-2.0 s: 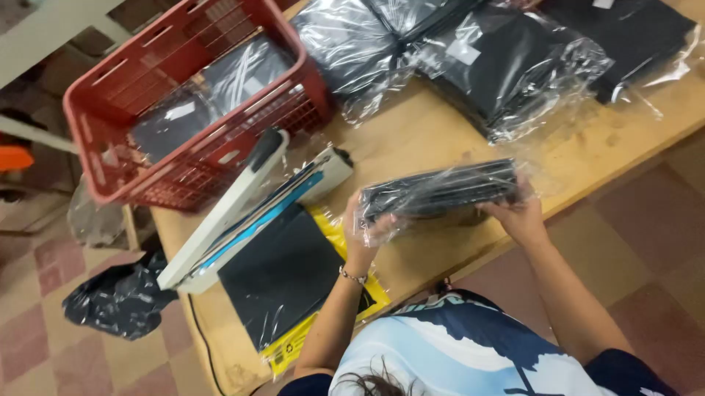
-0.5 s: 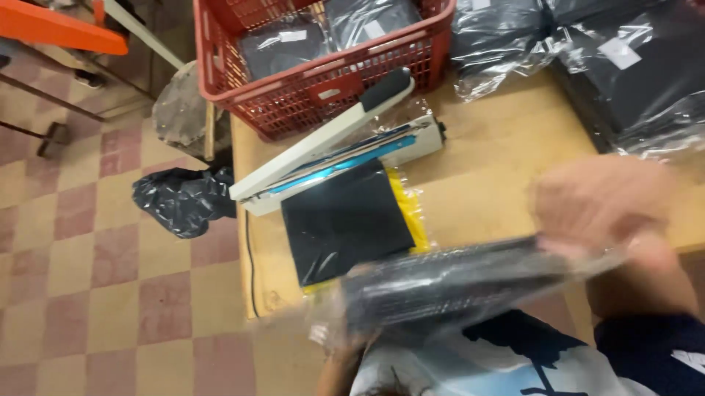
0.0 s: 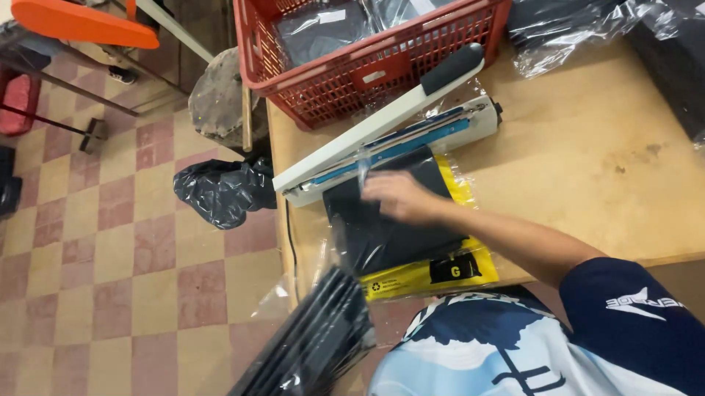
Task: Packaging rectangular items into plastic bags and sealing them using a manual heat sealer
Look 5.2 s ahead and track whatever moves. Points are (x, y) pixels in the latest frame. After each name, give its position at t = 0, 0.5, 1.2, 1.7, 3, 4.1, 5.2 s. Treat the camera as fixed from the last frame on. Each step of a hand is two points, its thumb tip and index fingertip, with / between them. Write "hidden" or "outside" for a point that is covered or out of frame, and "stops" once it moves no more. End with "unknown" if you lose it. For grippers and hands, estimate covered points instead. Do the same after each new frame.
white manual heat sealer: (386, 137) (386, 137) (386, 137) (386, 137) (386, 137) (391, 136) (395, 153)
clear pack of black bags: (396, 300) (312, 308) (409, 239) (397, 237) (404, 221) (398, 219) (395, 212)
clear plastic offcut strip: (358, 192) (569, 133) (641, 205) stops
right hand: (379, 208)/(369, 202) (614, 126)/(608, 122) (416, 180)/(425, 164) (421, 142)/(420, 144) (435, 111)/(441, 122) (397, 97)/(419, 95) (407, 134)/(430, 121)

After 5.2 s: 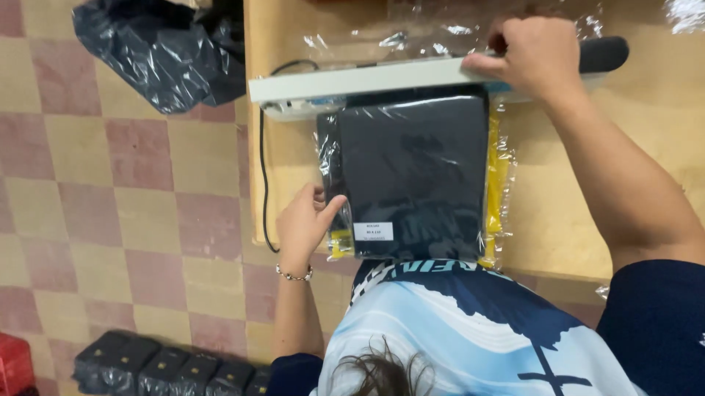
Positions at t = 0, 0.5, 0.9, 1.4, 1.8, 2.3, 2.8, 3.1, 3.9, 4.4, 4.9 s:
white manual heat sealer: (430, 79) (427, 80) (423, 82) (414, 83) (413, 82) (416, 80) (415, 76) (413, 72) (411, 67) (414, 64) (405, 53)
clear pack of black bags: (412, 176) (413, 176) (407, 173) (402, 175) (402, 173) (404, 175) (405, 177) (408, 177) (408, 179) (357, 188) hidden
left hand: (345, 194)/(324, 195) (378, 192)/(359, 180) (383, 193)/(359, 168) (379, 189)/(361, 165) (378, 190)/(362, 165) (378, 190)/(365, 168) (378, 190)/(365, 168) (376, 189)/(361, 169) (388, 198)/(371, 176) (326, 243)/(294, 203) unknown
right hand: (461, 60)/(499, 48) (462, 60)/(499, 47) (458, 64)/(498, 51) (451, 65)/(491, 46) (450, 65)/(489, 46) (450, 63)/(489, 46) (450, 61)/(490, 48) (448, 63)/(493, 53) (446, 57)/(481, 50) (470, 35)/(500, 38) (662, 72)/(656, 77)

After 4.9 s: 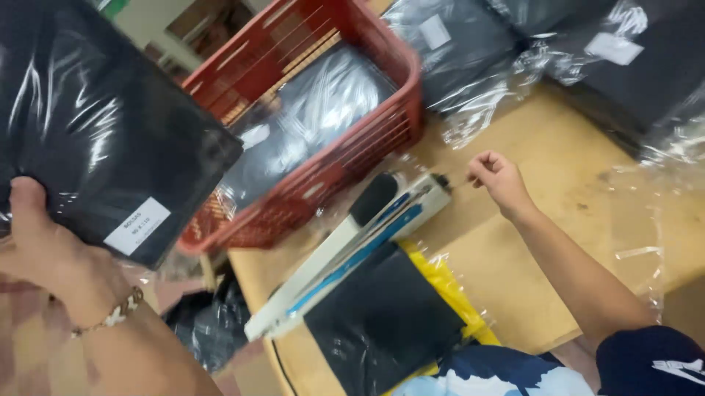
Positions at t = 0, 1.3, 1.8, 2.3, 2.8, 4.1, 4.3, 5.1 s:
clear pack of black bags: (99, 132) (259, 166) stops
clear pack of black bags: (628, 66) (628, 66) (628, 66) (618, 77) (628, 75) outside outside (417, 337)
clear plastic offcut strip: (644, 236) (570, 192) (543, 213) stops
left hand: (35, 185)/(17, 185) (429, 364)/(436, 356) (586, 294)/(588, 293) (620, 270)/(623, 270) (650, 274)/(655, 276) outside outside (370, 332)/(354, 328)
right hand: (471, 165)/(473, 168) (560, 229)/(572, 220) outside outside outside unknown

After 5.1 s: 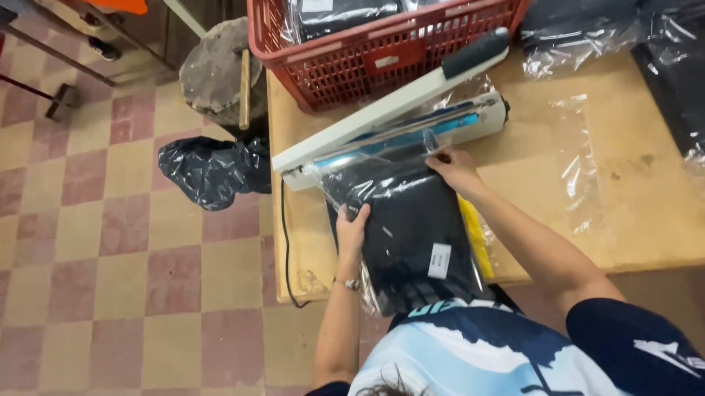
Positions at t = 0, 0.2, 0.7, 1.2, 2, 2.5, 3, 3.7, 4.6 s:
white manual heat sealer: (391, 121) (391, 121) (391, 121) (391, 121) (391, 121) (391, 121) (391, 121) (385, 117) (390, 140)
clear pack of black bags: (408, 231) (403, 231) (394, 235) (399, 230) (394, 224) (399, 225) (395, 221) stops
clear plastic offcut strip: (441, 101) (432, 110) (412, 200) (616, 134) (598, 160) stops
left hand: (373, 205)/(357, 203) (368, 207)/(357, 204) (361, 208)/(349, 205) (332, 181)/(338, 186) (303, 176)/(300, 176) (320, 140)/(314, 134) (308, 146)/(312, 141) (304, 135)/(303, 143) (304, 138)/(306, 138)
right hand: (424, 159)/(432, 156) (418, 114)/(448, 111) (465, 199)/(463, 192) (547, 125)/(577, 120) (431, 119)/(433, 120) (437, 113)/(444, 124) (425, 104)/(430, 102) (410, 74)/(420, 69) (402, 123)/(422, 114)

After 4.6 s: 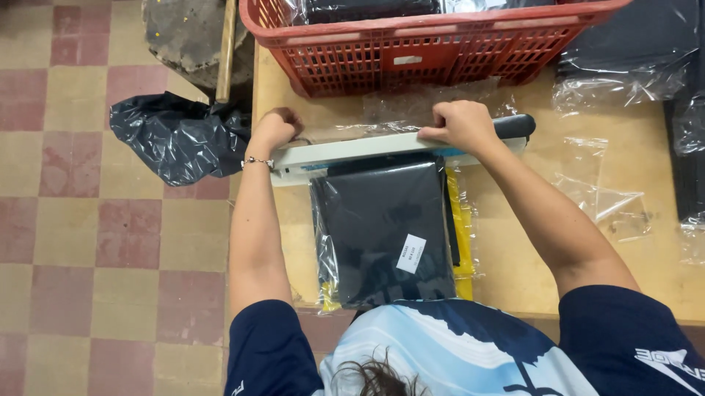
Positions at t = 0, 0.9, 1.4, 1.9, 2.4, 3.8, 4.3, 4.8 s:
white manual heat sealer: (399, 148) (397, 149) (395, 151) (396, 151) (396, 151) (389, 148) (389, 144) (413, 138)
clear pack of black bags: (386, 231) (388, 228) (390, 228) (389, 227) (388, 228) (384, 231) (389, 234) (302, 208)
left hand: (300, 126)/(301, 126) (363, 233)/(339, 223) (366, 229)/(347, 211) (364, 230)/(349, 213) (363, 231)/(350, 216) (358, 226)/(345, 216) (367, 235)/(353, 222) (278, 261)/(243, 239)
right hand: (418, 135)/(442, 127) (419, 133)/(440, 128) (418, 134)/(440, 128) (417, 135)/(438, 129) (416, 135)/(437, 130) (412, 132)/(429, 125) (410, 131)/(427, 125) (414, 128)/(431, 120)

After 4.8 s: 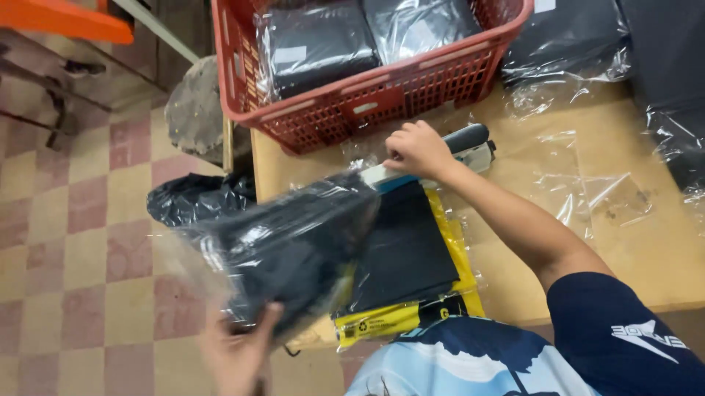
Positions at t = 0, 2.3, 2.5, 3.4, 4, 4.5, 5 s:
white manual heat sealer: (391, 173) (376, 169) stops
clear pack of black bags: (292, 253) (318, 67) stops
clear pack of black bags: (672, 99) hidden outside (368, 335) (373, 328) (367, 314) (390, 276)
clear plastic offcut strip: (369, 143) hidden hidden (411, 182) (393, 237) (574, 119) (532, 167)
left hand: (272, 303)/(242, 288) (308, 233)/(317, 226) (458, 301)/(449, 239) (335, 368)/(314, 351) (336, 348)/(320, 345) (333, 341)/(321, 330) (353, 260)/(345, 254)

